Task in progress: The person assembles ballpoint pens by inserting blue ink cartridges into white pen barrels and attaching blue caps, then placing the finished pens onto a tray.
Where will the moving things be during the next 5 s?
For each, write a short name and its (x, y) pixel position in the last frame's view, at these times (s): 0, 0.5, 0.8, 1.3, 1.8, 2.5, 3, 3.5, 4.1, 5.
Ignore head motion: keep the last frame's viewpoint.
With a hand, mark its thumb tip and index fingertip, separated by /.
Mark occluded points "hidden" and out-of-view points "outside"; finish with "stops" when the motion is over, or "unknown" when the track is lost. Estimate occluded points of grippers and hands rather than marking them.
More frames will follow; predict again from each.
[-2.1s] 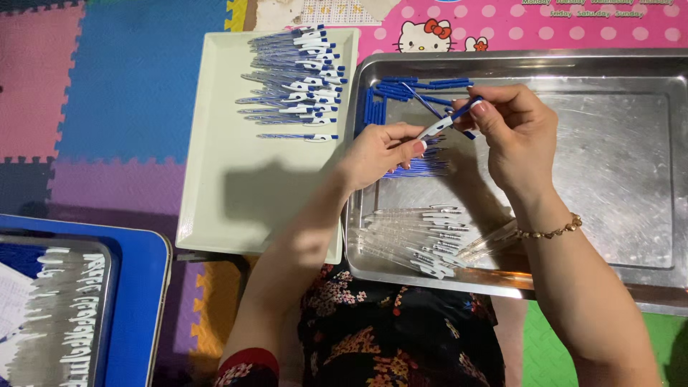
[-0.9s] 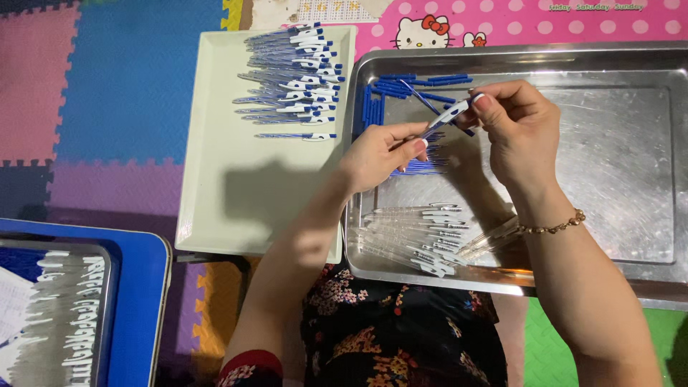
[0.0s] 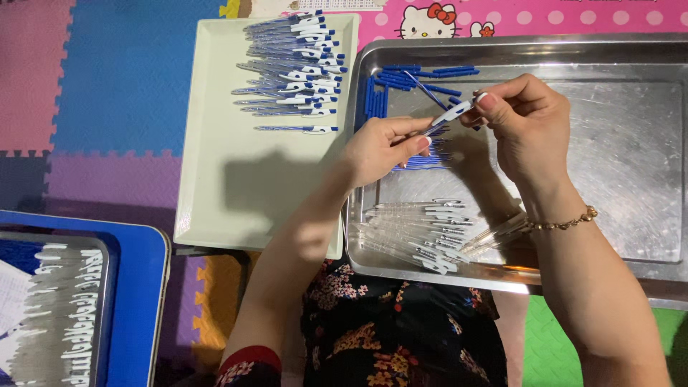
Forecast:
clear pen with white clip: (442, 119) (440, 122) (441, 122) (428, 117) (279, 65) hidden hidden hidden hidden hidden
thin blue ink cartridge: (426, 90) (426, 90) (426, 90) (426, 90) (426, 90) (429, 92) (413, 105) (411, 115) hidden hidden
left hand: (425, 141)/(439, 120) (425, 143)/(440, 122) (424, 143)/(440, 124) (421, 129)/(434, 109) (273, 75)/(280, 57) (413, 134)/(413, 125) (404, 141)/(399, 135) (427, 229)/(423, 211) (412, 137)/(409, 129) (422, 137)/(423, 126)
right hand: (479, 97)/(485, 103) (476, 99)/(485, 105) (472, 106)/(477, 105) (467, 100)/(471, 104) (534, 97)/(535, 91) (458, 120)/(461, 109) (433, 124)/(444, 120) (430, 129)/(438, 126) (499, 132)/(510, 133) (463, 109)/(470, 95)

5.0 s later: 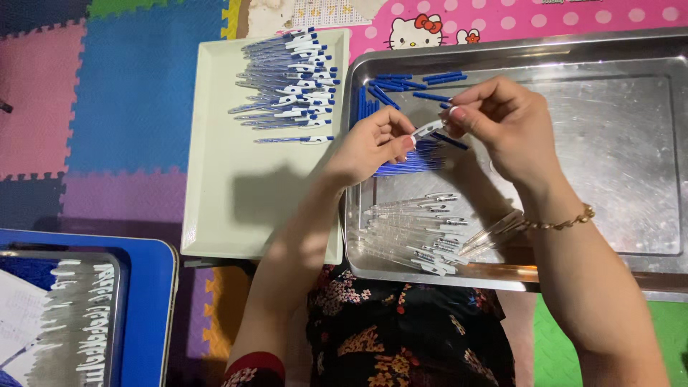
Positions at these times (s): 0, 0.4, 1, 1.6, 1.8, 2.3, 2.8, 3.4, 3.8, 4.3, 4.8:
clear pen barrel with white clip: (415, 135) (411, 130) (392, 111) (380, 100) (385, 105) (384, 104) (384, 102) (409, 122) stops
thin blue ink cartridge: hidden hidden (406, 124) (400, 132) (404, 134) (422, 113) (446, 86) (495, 85) (463, 87) hidden hidden
blue tubular pen cap: (451, 141) (451, 141) (451, 141) (451, 141) (451, 141) (451, 141) (451, 141) (451, 141) (451, 141) (447, 138) (451, 124)
left hand: (413, 140)/(413, 130) (409, 136)/(410, 125) (392, 115)/(388, 107) (378, 104)/(373, 97) (385, 108)/(381, 101) (384, 107)/(380, 101) (382, 106)/(377, 100) (407, 129)/(404, 122) stops
right hand: (450, 111)/(456, 98) (434, 119)/(441, 108) (427, 134)/(431, 124) (424, 143)/(432, 133) (429, 142)/(436, 134) (420, 154)/(423, 147) (450, 127)/(444, 111) (457, 100)/(458, 95) (451, 101)/(458, 66) (461, 138)/(467, 136) (461, 128)/(470, 124)

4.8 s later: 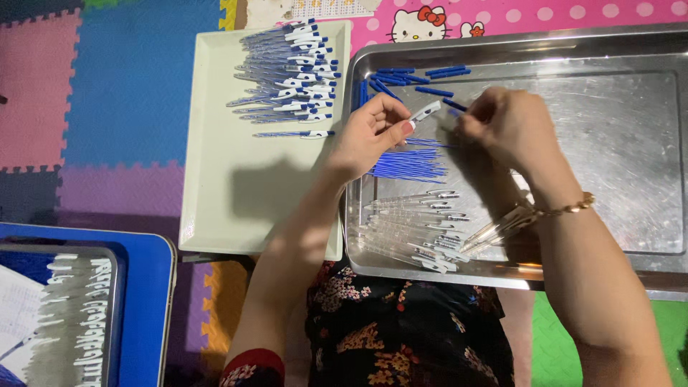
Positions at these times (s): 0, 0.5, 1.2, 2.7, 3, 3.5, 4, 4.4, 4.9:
clear pen barrel with white clip: (414, 120) (416, 123) (417, 122) (433, 118) (433, 116) (302, 66) hidden hidden hidden
blue tubular pen cap: (456, 118) (464, 94) (453, 102) hidden hidden hidden hidden hidden hidden
left hand: (412, 124)/(408, 113) (414, 128)/(411, 122) (414, 130)/(410, 125) (417, 137)/(426, 120) (415, 134)/(426, 122) (298, 73)/(307, 54) (281, 72)/(284, 54) (412, 130)/(414, 124) (399, 128)/(399, 123)
right hand: (464, 124)/(473, 119) (466, 90)/(479, 76) (463, 92)/(465, 93) (470, 87)/(475, 96) (473, 82)/(477, 90) (490, 73)/(491, 72) (474, 133)/(482, 130) (459, 146)/(469, 138) (470, 118)/(473, 108)

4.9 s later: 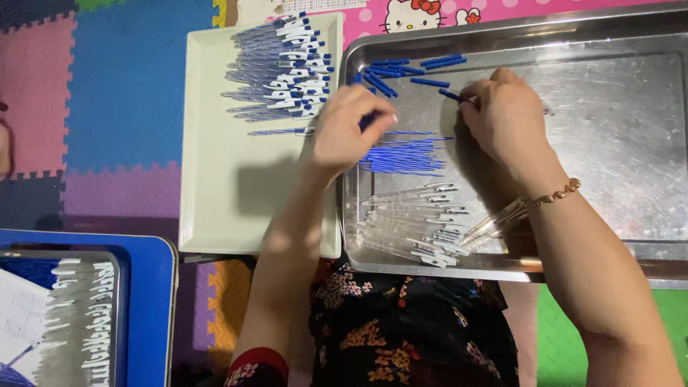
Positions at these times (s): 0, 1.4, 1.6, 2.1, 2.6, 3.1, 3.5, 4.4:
clear pen barrel with white clip: hidden (413, 132) (412, 131) (398, 110) (383, 100) (383, 98) (411, 125) (413, 129)
thin blue ink cartridge: (417, 138) hidden hidden hidden (395, 133) (434, 102) (491, 57) hidden
blue tubular pen cap: (453, 96) (440, 125) (440, 125) (449, 119) (458, 113) (467, 108) (513, 104) (475, 107)
left hand: (394, 122)/(394, 117) (408, 143)/(405, 140) (408, 141)/(405, 139) (396, 122)/(396, 114) (391, 112)/(388, 86) (388, 111)/(387, 85) (413, 142)/(417, 119) (415, 146)/(421, 122)
right hand: (468, 109)/(471, 98) (446, 94)/(458, 89) (435, 103)/(451, 100) (435, 125)/(432, 116) (413, 138)/(416, 129) (444, 105)/(442, 83) (464, 74)/(546, 2) (505, 61)/(458, 60)

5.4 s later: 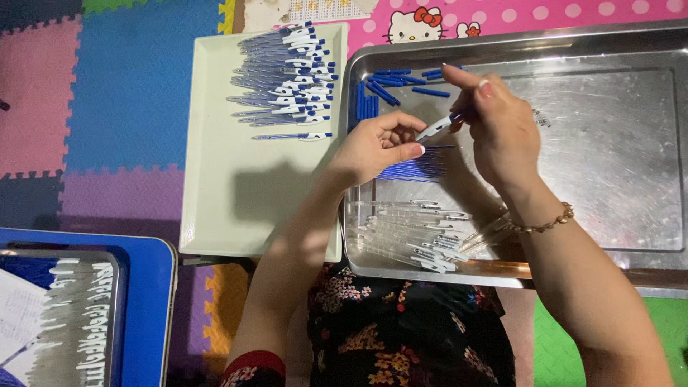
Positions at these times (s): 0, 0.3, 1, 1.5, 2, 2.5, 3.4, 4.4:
clear pen barrel with white clip: (420, 139) (415, 131) (417, 135) (417, 137) (416, 138) (289, 72) hidden hidden
blue tubular pen cap: (461, 114) (458, 95) hidden hidden hidden hidden hidden hidden
left hand: (422, 151)/(426, 131) (418, 145)/(422, 127) (421, 151)/(422, 128) (420, 151)/(421, 128) (420, 142)/(423, 123) (291, 76)/(292, 60) (380, 115)/(375, 107) (400, 123)/(392, 119)
right hand: (481, 82)/(445, 74) (463, 93)/(467, 86) (447, 101)/(455, 100) (446, 104)/(453, 101) (447, 102)/(448, 97) (491, 82)/(494, 85) (411, 168)/(419, 159) (408, 212)/(414, 197)

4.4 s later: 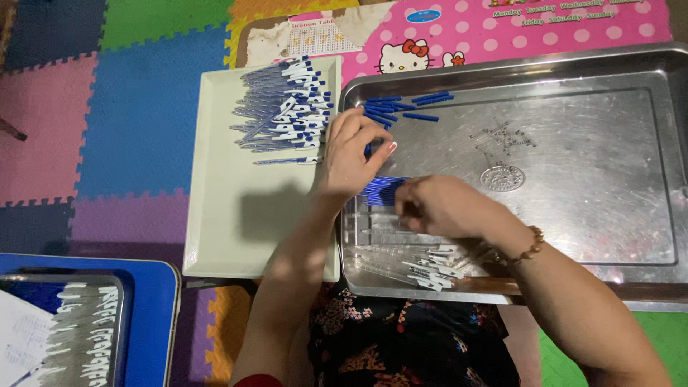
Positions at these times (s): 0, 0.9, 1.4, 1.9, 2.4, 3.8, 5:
clear pen barrel with white clip: (393, 223) (416, 145) (411, 142) (413, 141) (404, 127) (396, 126) (374, 112)
thin blue ink cartridge: hidden (413, 179) (413, 179) (413, 179) (413, 179) (448, 113) hidden
left hand: (393, 145)/(386, 141) (398, 149)/(409, 141) (400, 148)/(408, 138) (400, 146)/(410, 138) (389, 139)/(401, 131) (382, 136)/(401, 132) (363, 122)/(383, 116)
right hand: (404, 230)/(410, 215) (491, 145)/(503, 152) (455, 116)/(462, 104) (455, 109)/(466, 100) (449, 115)/(450, 93) (459, 120)/(454, 108) (441, 125)/(430, 111)

